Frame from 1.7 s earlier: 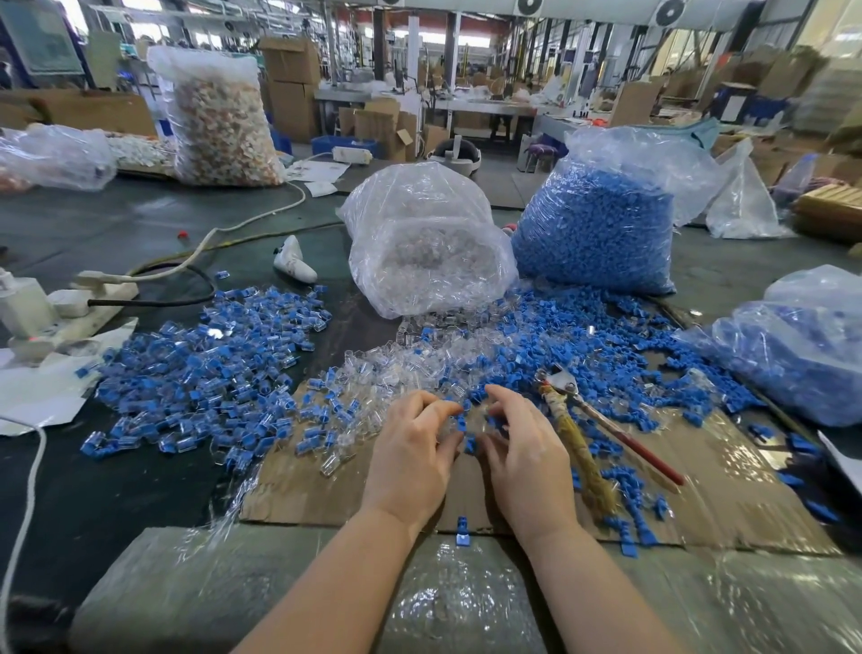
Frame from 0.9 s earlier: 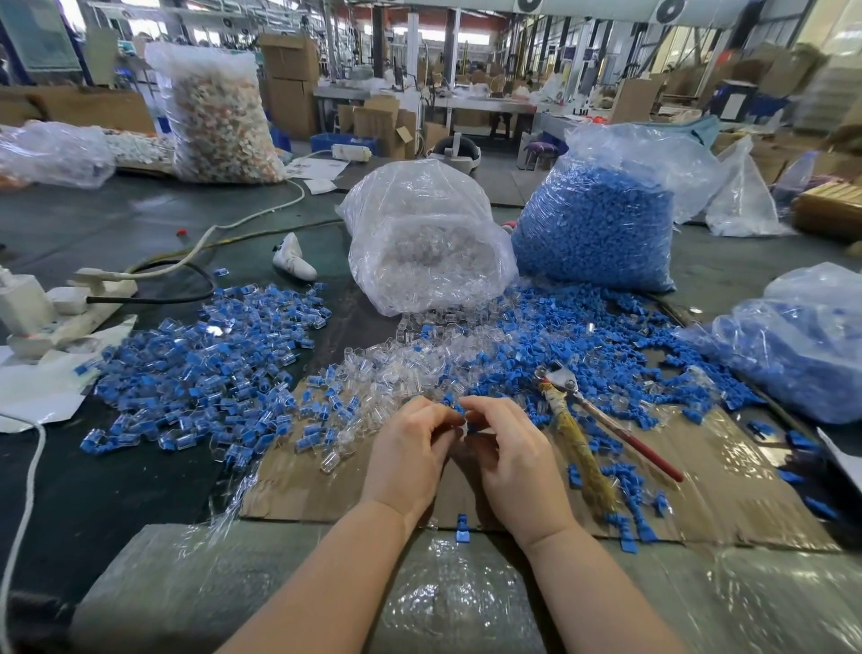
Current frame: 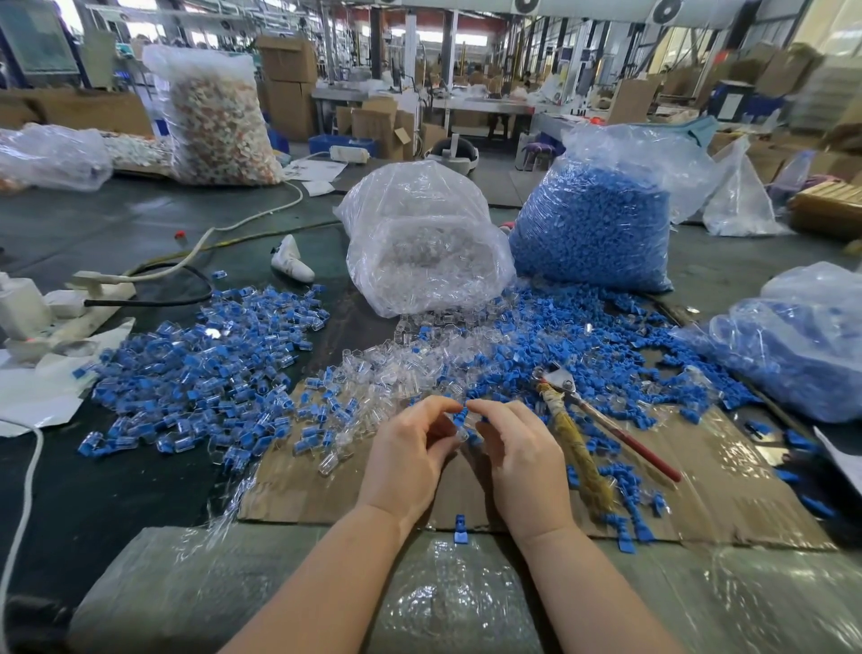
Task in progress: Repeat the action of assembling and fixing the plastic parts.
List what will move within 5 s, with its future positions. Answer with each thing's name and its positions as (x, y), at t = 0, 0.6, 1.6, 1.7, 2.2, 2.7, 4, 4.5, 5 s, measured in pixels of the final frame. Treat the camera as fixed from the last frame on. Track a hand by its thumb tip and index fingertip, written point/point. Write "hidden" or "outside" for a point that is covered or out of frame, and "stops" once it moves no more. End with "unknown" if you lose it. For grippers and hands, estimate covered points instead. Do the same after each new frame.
pliers with red and taped yellow handles: (580, 426) (580, 426) (580, 426) (580, 426) (580, 426) (580, 426) (498, 422) (491, 426) (491, 428)
small blue and clear plastic part: (461, 417) (466, 418) (464, 428) (464, 428) (457, 423) (455, 416) (440, 375) (439, 377) (441, 383)
left hand: (460, 434)/(467, 404) (460, 432)/(463, 414) (454, 426)/(469, 417) (455, 428)/(470, 417) (448, 420)/(464, 415) (459, 426)/(464, 421) (432, 373)/(435, 368) (432, 377)/(433, 373) (432, 386)/(434, 380)
right hand: (478, 429)/(467, 402) (483, 425)/(473, 415) (462, 438)/(476, 449) (461, 436)/(474, 449) (452, 435)/(453, 418) (480, 422)/(485, 397) (494, 435)/(496, 446) (492, 453)/(489, 450) (494, 456)/(494, 453)

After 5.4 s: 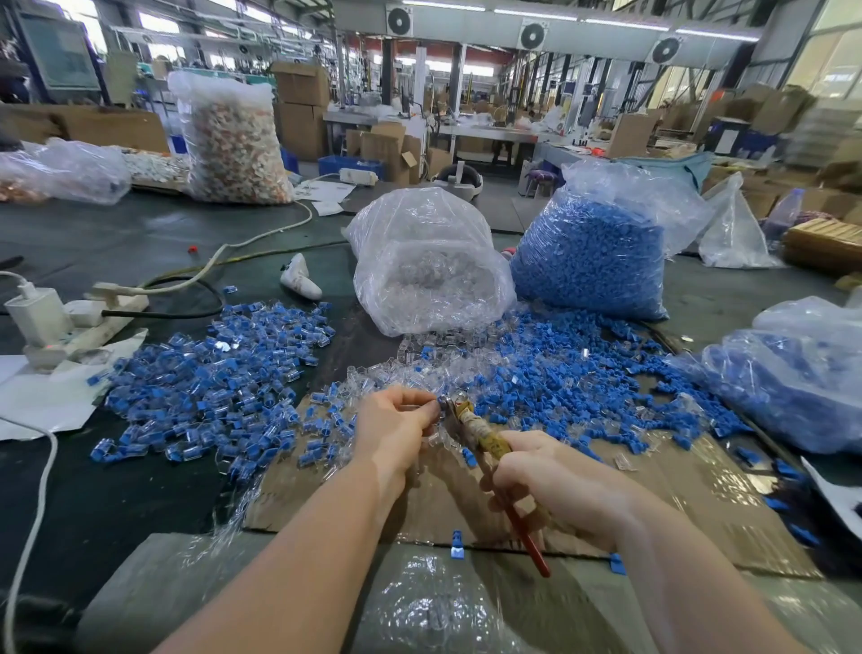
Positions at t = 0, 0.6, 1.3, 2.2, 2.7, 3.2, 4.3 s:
pliers with red and taped yellow handles: (488, 450) (489, 457) (560, 441) (574, 449) stops
small blue and clear plastic part: (443, 406) (442, 410) (454, 434) hidden hidden hidden hidden
left hand: (434, 407)/(437, 402) (437, 414)/(440, 407) (453, 436)/(462, 427) (321, 394)/(323, 386) (451, 428)/(452, 406) (458, 435)/(467, 416) (445, 440)/(462, 436)
right hand: (493, 477)/(488, 478) (462, 473)/(483, 486) (534, 440)/(578, 405) (502, 444)/(490, 442) (459, 444)/(474, 443) (474, 446)/(476, 446) (484, 448)/(484, 455)

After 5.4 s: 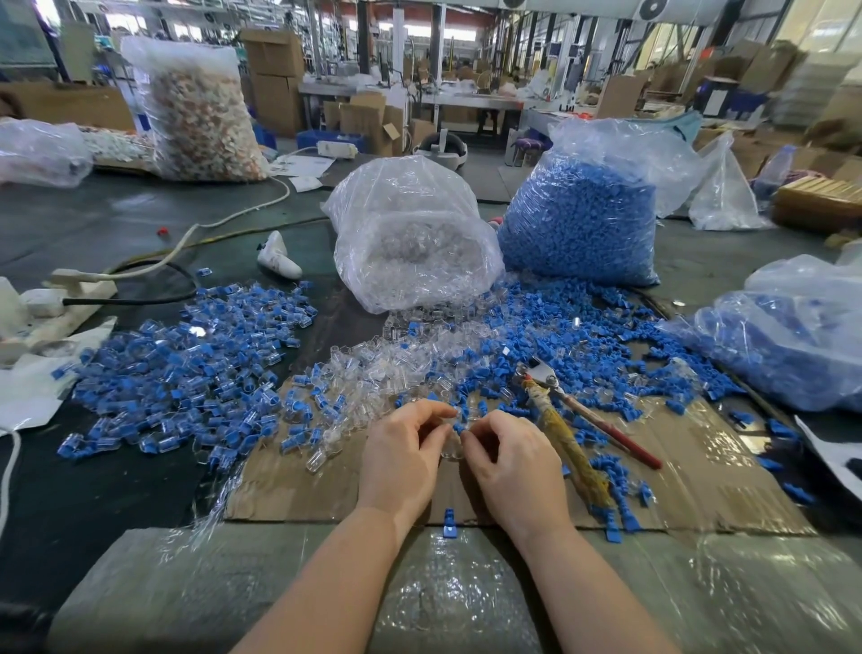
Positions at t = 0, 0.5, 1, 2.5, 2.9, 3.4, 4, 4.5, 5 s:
pliers with red and taped yellow handles: (566, 421) (566, 421) (566, 421) (498, 422) (478, 430) (480, 433) (508, 413) (561, 416) (574, 419)
small blue and clear plastic part: (458, 425) (453, 422) (454, 425) (434, 378) (427, 381) (428, 385) (380, 379) hidden hidden
left hand: (448, 421)/(462, 410) (445, 419)/(459, 406) (448, 421)/(463, 412) (430, 382)/(431, 375) (419, 386)/(423, 378) (420, 388)/(423, 378) (373, 367)/(377, 362) (350, 383)/(352, 363) (456, 418)/(450, 402)
right hand: (461, 429)/(468, 441) (450, 430)/(462, 428) (459, 434)/(452, 415) (482, 427)/(497, 442) (489, 460)/(486, 453) (486, 459)/(479, 453) (505, 443)/(512, 387) (542, 418)/(578, 377) (524, 410)/(528, 379)

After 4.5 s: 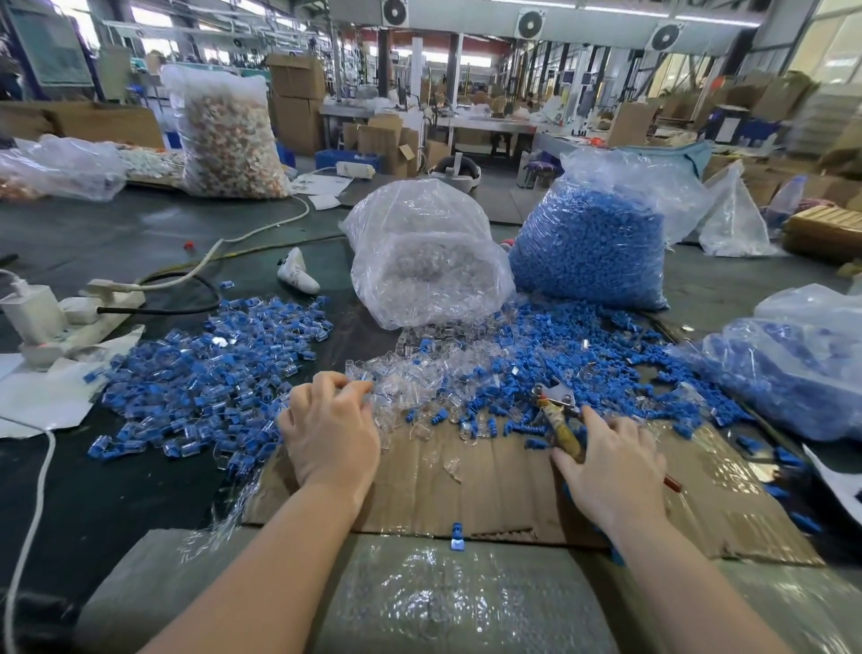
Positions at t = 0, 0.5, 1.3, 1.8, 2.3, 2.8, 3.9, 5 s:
pliers with red and taped yellow handles: (568, 434) (580, 436) (580, 436) (580, 436) (580, 436) (580, 436) (580, 436) (514, 434)
small blue and clear plastic part: hidden hidden hidden (465, 433) (471, 433) (470, 442) (470, 439) (451, 407)
left hand: (365, 397)/(368, 377) (466, 434)/(461, 418) (462, 432)/(461, 422) (462, 433)/(471, 427) (461, 434)/(473, 429) (461, 438)/(473, 432) (465, 437)/(469, 433) (447, 404)/(449, 401)
right hand: (550, 437)/(587, 398) (533, 429)/(537, 398) (491, 425)/(486, 429) (489, 438)/(483, 437) (482, 437)/(481, 439) (471, 445)/(477, 456) (475, 445)/(479, 427) (510, 436)/(515, 461)

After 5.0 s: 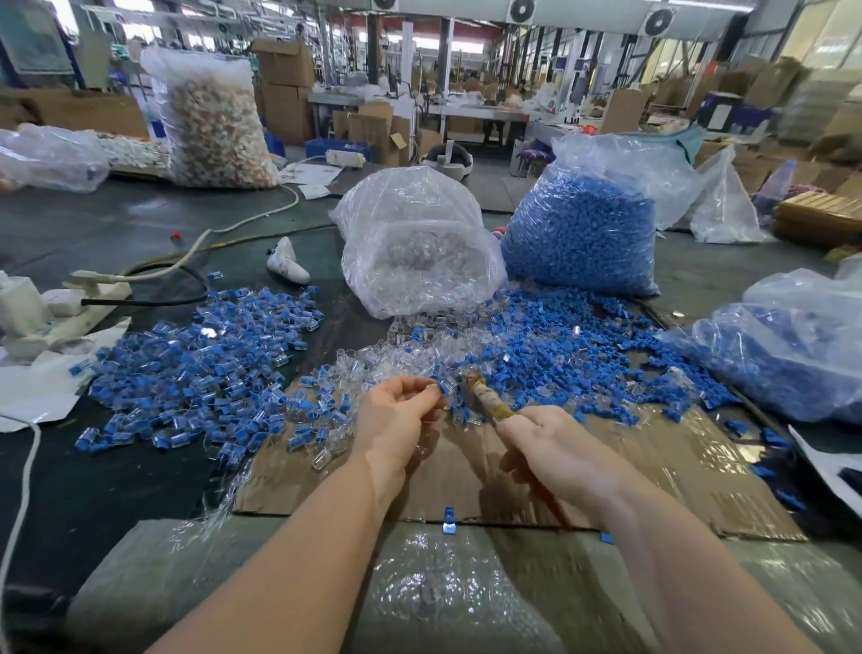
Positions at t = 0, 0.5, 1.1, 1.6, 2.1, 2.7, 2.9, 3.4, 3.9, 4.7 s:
pliers with red and taped yellow handles: (501, 417) (484, 433) (480, 434) (479, 436) (480, 423) (501, 415) (528, 420) (542, 418) (563, 434) (563, 434)
small blue and clear plastic part: (442, 394) (433, 385) (432, 386) (432, 388) (425, 379) (401, 383) hidden hidden hidden hidden
left hand: (438, 391)/(440, 388) (423, 390)/(428, 387) (421, 389)/(426, 387) (422, 393)/(428, 391) (417, 377)/(424, 377) (393, 373)/(400, 377) (350, 369)/(354, 361) (397, 394)/(397, 371) (415, 418)/(425, 381) (447, 427)/(462, 399)
right hand: (501, 421)/(505, 446) (499, 482)/(485, 467) (499, 475)/(472, 456) (490, 458)/(477, 462) (472, 477)/(462, 420) (504, 455)/(492, 443) (528, 434)/(536, 390) (523, 427)/(560, 381) (517, 418)/(533, 376) (491, 412)/(480, 413)

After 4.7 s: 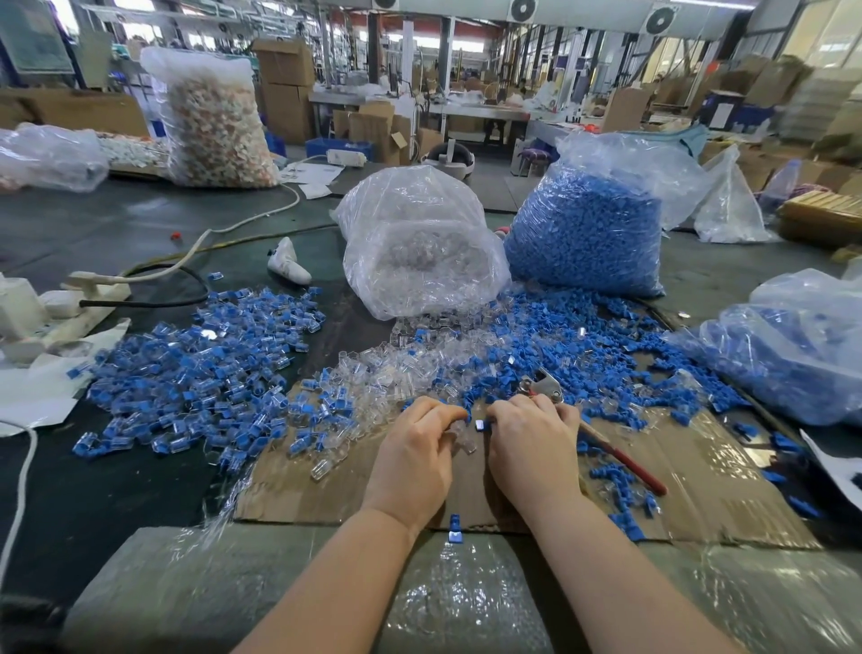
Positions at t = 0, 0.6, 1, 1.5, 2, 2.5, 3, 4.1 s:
pliers with red and taped yellow handles: (585, 427) (585, 427) (585, 427) (585, 427) (585, 427) (585, 427) (585, 427) (535, 409)
small blue and clear plastic part: hidden hidden (448, 426) (452, 427) (463, 434) (462, 436) (458, 429) (446, 412)
left hand: (452, 431)/(468, 403) (447, 427)/(456, 410) (445, 431)/(454, 411) (448, 427)/(459, 426) (455, 433)/(461, 427) (453, 433)/(464, 430) (451, 429)/(463, 425) (445, 413)/(445, 406)
right hand: (497, 416)/(485, 416) (476, 431)/(471, 422) (480, 433)/(474, 431) (474, 428)/(474, 434) (465, 440)/(476, 454) (461, 440)/(471, 453) (457, 445)/(457, 423) (528, 408)/(549, 422)

